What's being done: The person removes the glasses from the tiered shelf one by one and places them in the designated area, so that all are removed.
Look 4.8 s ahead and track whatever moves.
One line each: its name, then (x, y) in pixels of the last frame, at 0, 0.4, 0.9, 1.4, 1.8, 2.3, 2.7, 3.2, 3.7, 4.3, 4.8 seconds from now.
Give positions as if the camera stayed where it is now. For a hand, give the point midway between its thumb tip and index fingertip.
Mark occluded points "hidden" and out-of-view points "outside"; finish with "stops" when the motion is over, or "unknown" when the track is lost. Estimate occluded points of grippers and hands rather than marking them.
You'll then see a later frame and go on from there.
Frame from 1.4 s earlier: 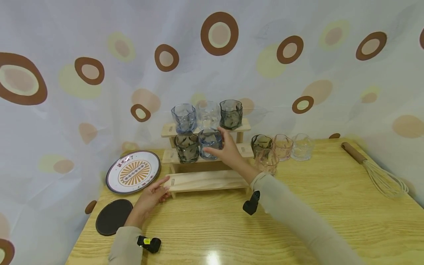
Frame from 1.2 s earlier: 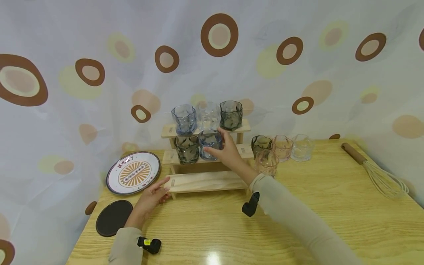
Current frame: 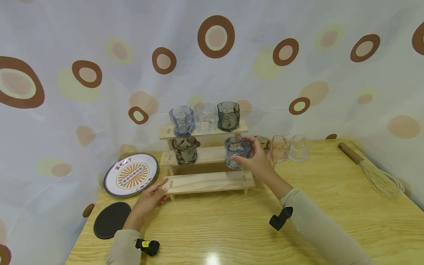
blue-gray textured glass: (237, 152) (263, 149) (293, 151) (294, 158) (292, 161) (289, 163) stops
right hand: (242, 145) (270, 142) (297, 143) (298, 150) (296, 154) (293, 156) (291, 157) (291, 157) (295, 154) (286, 144) (250, 148)

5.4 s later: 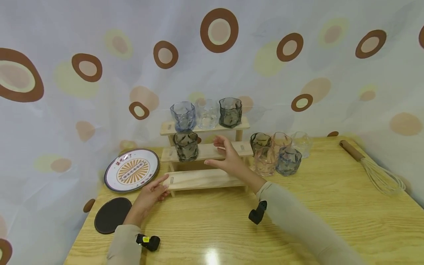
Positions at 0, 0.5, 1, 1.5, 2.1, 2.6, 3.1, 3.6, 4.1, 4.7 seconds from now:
dark olive textured glass: (186, 146) (186, 146) (186, 146) (186, 146) (193, 147) (217, 151) (257, 148) (302, 143) (324, 148) (316, 158)
right hand: (215, 147) (202, 140) (194, 138) (192, 137) (199, 140) (222, 144) (262, 141) (307, 136) (328, 140) (320, 150)

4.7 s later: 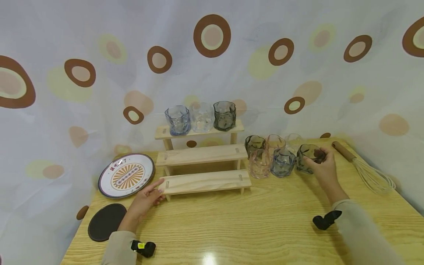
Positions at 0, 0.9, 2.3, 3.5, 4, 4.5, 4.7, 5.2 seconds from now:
dark gray textured glass: (225, 116) (225, 116) (225, 116) (225, 116) (225, 116) (229, 118) (235, 119) (257, 129)
right hand: (313, 151) (309, 154) (289, 123) (230, 109) (230, 109) (233, 111) (239, 113) (261, 123)

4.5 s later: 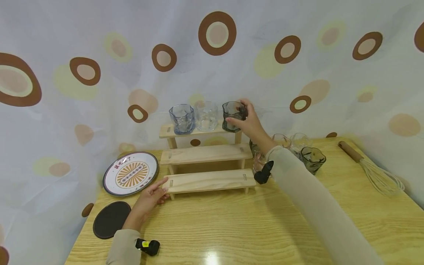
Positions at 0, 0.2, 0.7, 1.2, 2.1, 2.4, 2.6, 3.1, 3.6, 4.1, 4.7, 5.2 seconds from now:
dark gray textured glass: (234, 117) (239, 118) (263, 128) (277, 152) (278, 179) (276, 181) (277, 181) (277, 183) (278, 184) (278, 185) (277, 189) (277, 189)
right hand: (237, 109) (243, 112) (266, 122) (278, 146) (279, 172) (276, 173) (276, 174) (276, 175) (276, 175) (277, 174) (290, 156) (271, 128)

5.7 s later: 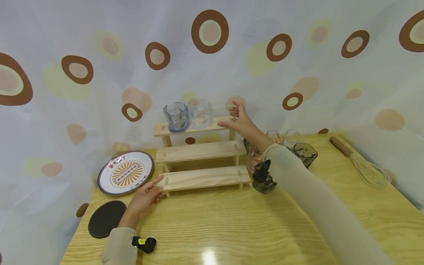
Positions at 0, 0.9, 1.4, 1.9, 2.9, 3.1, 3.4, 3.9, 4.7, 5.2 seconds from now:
clear textured glass: (201, 113) (200, 114) (203, 114) (217, 117) (277, 137) (286, 145) (297, 158) (298, 174) (293, 177) (292, 177)
right hand: (230, 112) (204, 106) (206, 108) (221, 109) (280, 130) (289, 137) (299, 152) (299, 166) (295, 169) (294, 169)

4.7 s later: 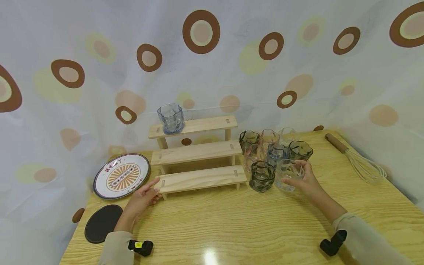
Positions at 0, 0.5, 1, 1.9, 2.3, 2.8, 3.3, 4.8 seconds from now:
right hand: (291, 167) (290, 167) (292, 166) (297, 143) (266, 127) (229, 116) (200, 109) (176, 110)

